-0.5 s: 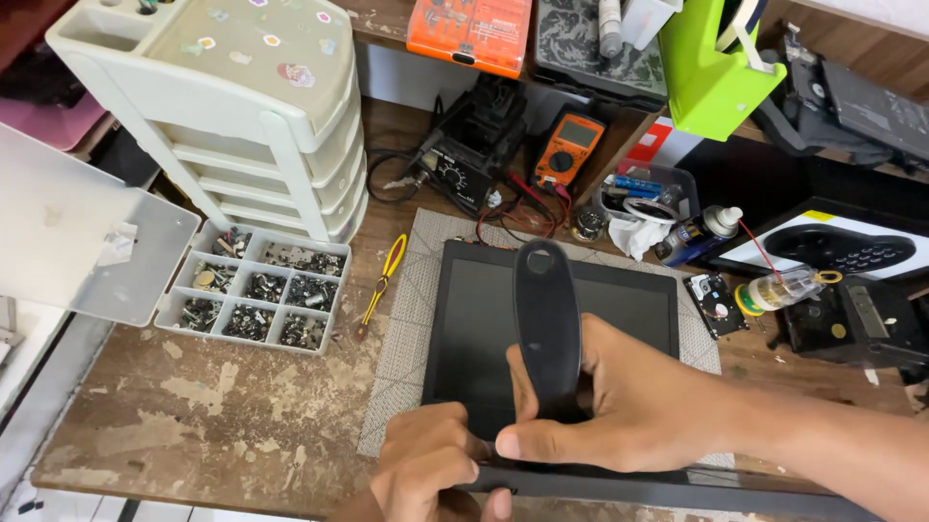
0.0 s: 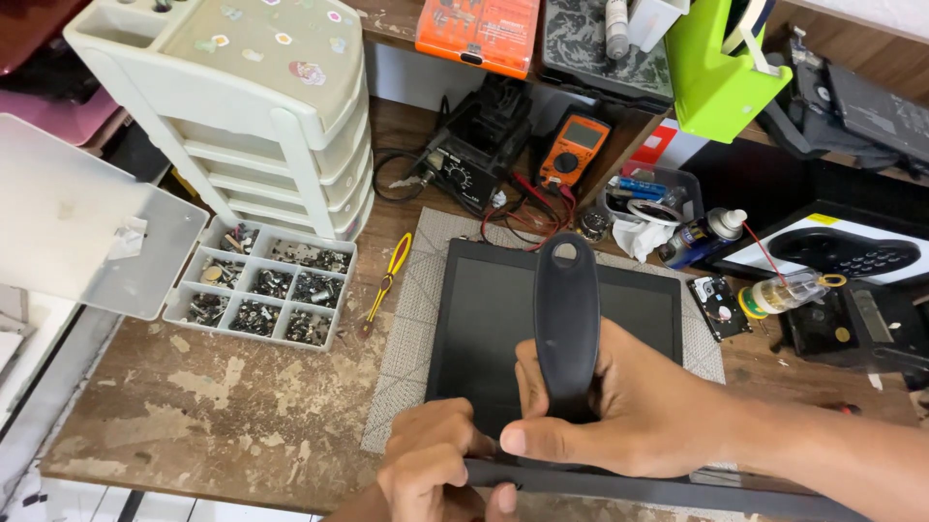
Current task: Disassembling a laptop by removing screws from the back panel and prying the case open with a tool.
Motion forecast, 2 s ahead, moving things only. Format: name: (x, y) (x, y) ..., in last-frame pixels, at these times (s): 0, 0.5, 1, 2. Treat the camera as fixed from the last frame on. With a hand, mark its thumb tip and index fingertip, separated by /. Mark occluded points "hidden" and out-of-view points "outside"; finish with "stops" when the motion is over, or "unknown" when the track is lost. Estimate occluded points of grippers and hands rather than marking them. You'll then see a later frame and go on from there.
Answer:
dark-handled pry tool: (566, 331) (561, 320) (546, 309) (535, 308)
left hand: (504, 482)/(464, 474) (492, 465)/(457, 447) (472, 453)/(462, 439) (459, 441)/(454, 440)
right hand: (503, 436)/(557, 427) (492, 420)/(548, 412) (478, 414)/(537, 404) (462, 415)/(538, 396)

